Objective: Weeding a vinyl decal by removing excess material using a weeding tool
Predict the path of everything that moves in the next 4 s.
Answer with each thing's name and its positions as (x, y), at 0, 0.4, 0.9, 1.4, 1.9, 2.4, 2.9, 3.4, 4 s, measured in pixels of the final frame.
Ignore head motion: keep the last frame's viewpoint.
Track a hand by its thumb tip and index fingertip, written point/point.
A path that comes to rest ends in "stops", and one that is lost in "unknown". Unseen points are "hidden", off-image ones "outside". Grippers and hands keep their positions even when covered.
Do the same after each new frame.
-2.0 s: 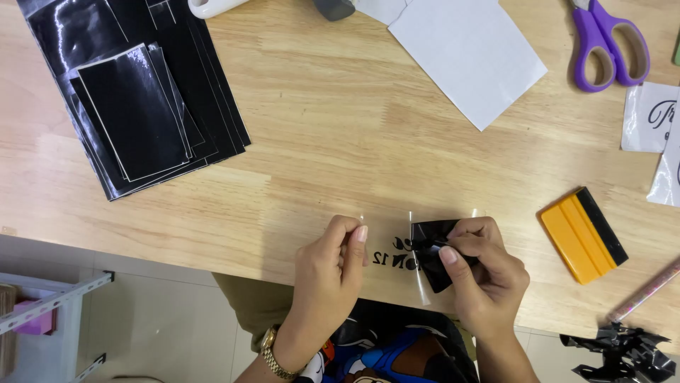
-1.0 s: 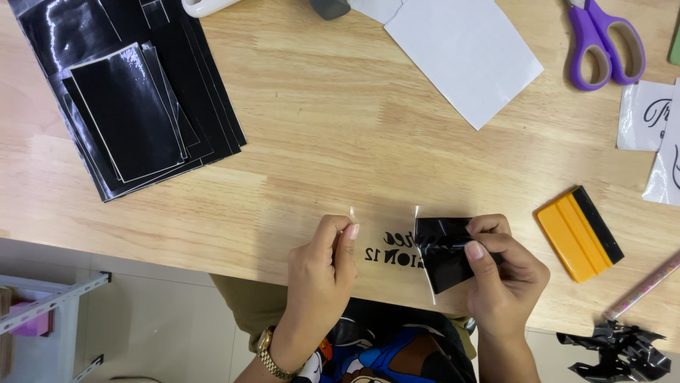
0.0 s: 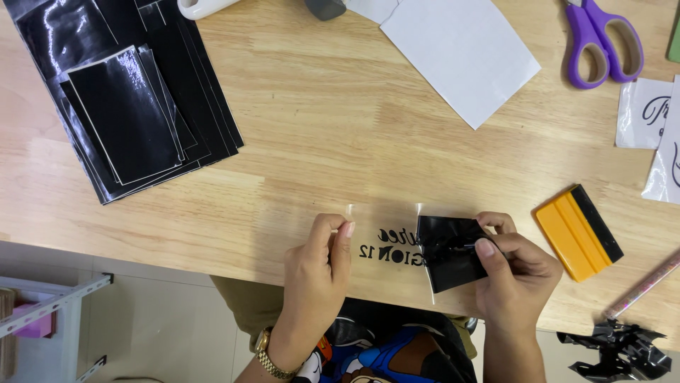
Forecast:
clear transfer sheet with black lettering: (386, 248) (386, 248) (387, 247) (388, 245) (389, 245) (393, 243) (396, 242) (400, 242) (403, 243)
black excess vinyl strip: (455, 252) (459, 250) (465, 250) (472, 249) (480, 248) (489, 247) (499, 247) (506, 247) (518, 248)
right hand: (483, 240)/(484, 258) (491, 240)/(490, 254) (501, 240)/(500, 250) (511, 239)/(512, 250) (523, 238)/(522, 252) (536, 238)/(533, 246) (549, 240)/(548, 245) (563, 238)/(556, 247) (578, 240)/(572, 246)

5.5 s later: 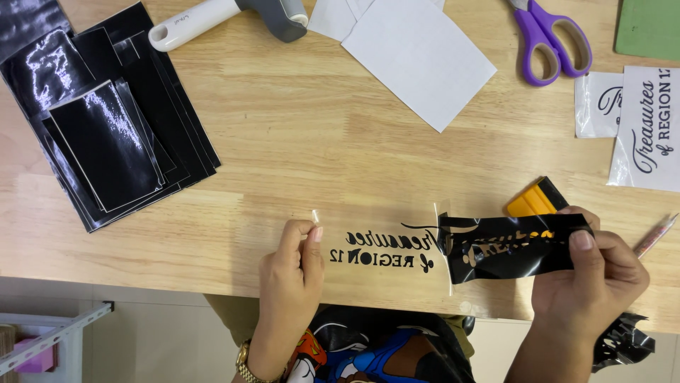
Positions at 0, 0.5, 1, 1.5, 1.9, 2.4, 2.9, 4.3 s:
black excess vinyl strip: (514, 247) (526, 246) (533, 247) (540, 248) (546, 249) (553, 250) (558, 251) outside
right hand: (579, 237)/(572, 244) (593, 239)/(588, 249) (601, 240)/(594, 259) (611, 240)/(602, 257) (621, 243)/(612, 258) (629, 241)/(627, 256) (640, 242)/(634, 260) outside

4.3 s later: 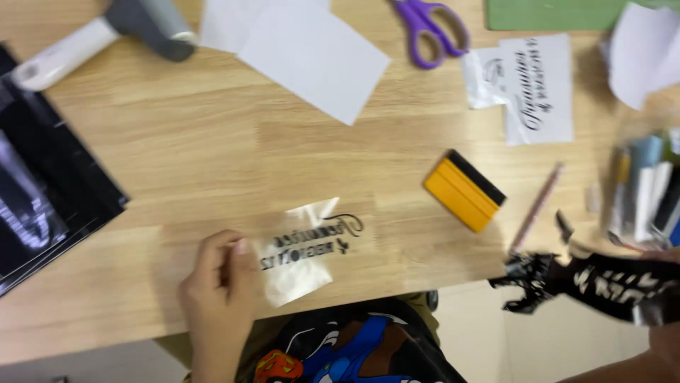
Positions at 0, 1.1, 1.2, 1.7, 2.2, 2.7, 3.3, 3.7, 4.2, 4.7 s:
clear transfer sheet with black lettering: (308, 245) (313, 243) (313, 243) (313, 240) (313, 240) (317, 246) (303, 243) (306, 235) (329, 235) (320, 232)
black excess vinyl strip: (616, 284) (547, 291) (564, 293) (548, 265) (555, 275) (549, 275) (535, 279) stops
left hand: (242, 247)/(243, 241) (242, 241)/(248, 244) (242, 241)/(248, 243) (242, 239)/(249, 238) (243, 240)/(249, 240) (253, 253)/(230, 230) (242, 254)/(249, 247) (278, 281)/(253, 246) (306, 271)/(286, 229) (318, 253)/(289, 215)
right hand: (653, 262)/(645, 252) (556, 304)/(553, 279) (597, 299)/(556, 275) (556, 284)/(566, 263) (597, 286)/(572, 272) (597, 277)/(585, 275) (376, 267)/(373, 252) (383, 260)/(377, 248) (546, 189)/(573, 172) (598, 229)/(578, 233)

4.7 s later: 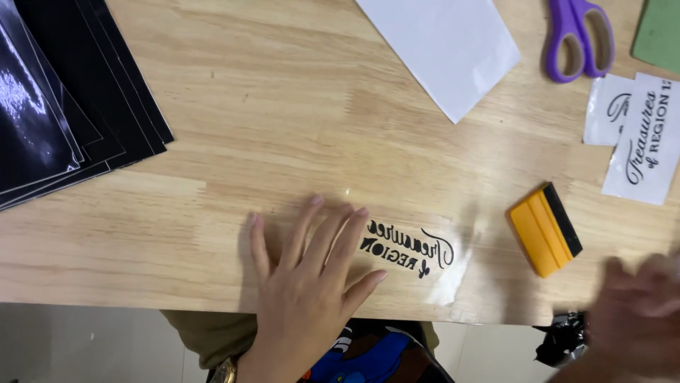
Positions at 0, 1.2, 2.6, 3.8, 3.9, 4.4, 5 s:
pink patterned weeding pen: hidden (415, 308) (418, 307) (440, 284) (426, 276) (495, 299) (626, 361)
left hand: (389, 269)/(364, 213) (385, 257)/(369, 207) (383, 258)/(368, 207) (380, 268)/(364, 205) (375, 262)/(364, 202) (391, 271)/(363, 204) (387, 261)/(360, 201)
right hand: outside/(661, 313) (397, 289)/(410, 297) (395, 291)/(410, 291) (383, 266)/(411, 281) (381, 253)/(398, 268) (438, 259)/(464, 277) (603, 325)/(610, 329)

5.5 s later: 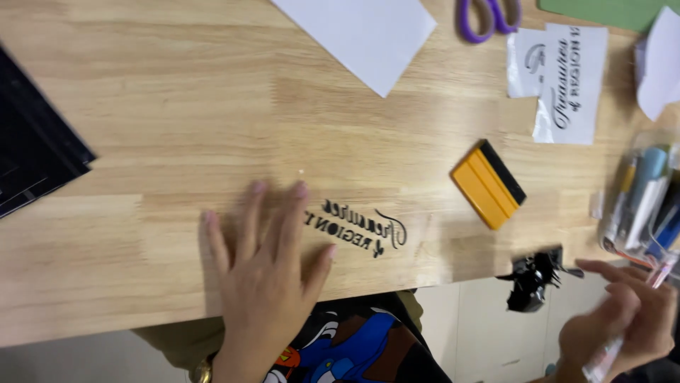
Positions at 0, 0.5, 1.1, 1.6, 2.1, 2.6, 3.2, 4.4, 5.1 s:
pink patterned weeding pen: (631, 319) (373, 282) (361, 268) stops
left hand: (338, 248)/(303, 191) (331, 246)/(309, 190) (328, 235)/(309, 189) stops
right hand: (633, 290)/(597, 277) (355, 260)/(360, 258) (347, 255)/(351, 253) stops

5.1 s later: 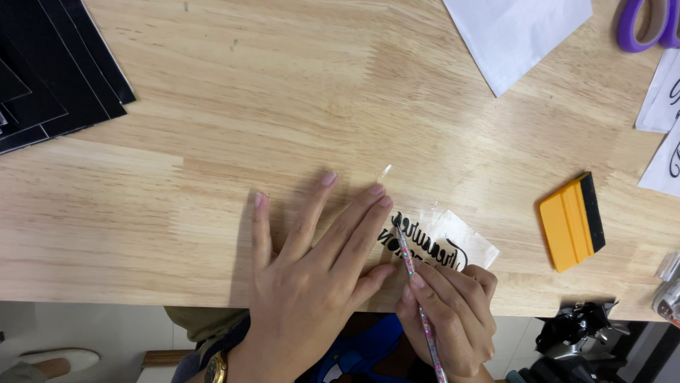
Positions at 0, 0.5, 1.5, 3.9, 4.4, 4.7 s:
pink patterned weeding pen: (421, 304) (426, 301) (422, 303) (515, 299) (461, 258) (444, 250)
right hand: (411, 279)/(413, 282) (419, 281)/(419, 281) (411, 282)/(415, 283) (497, 303)/(493, 289) (405, 241)/(429, 256) (395, 228)/(414, 248)

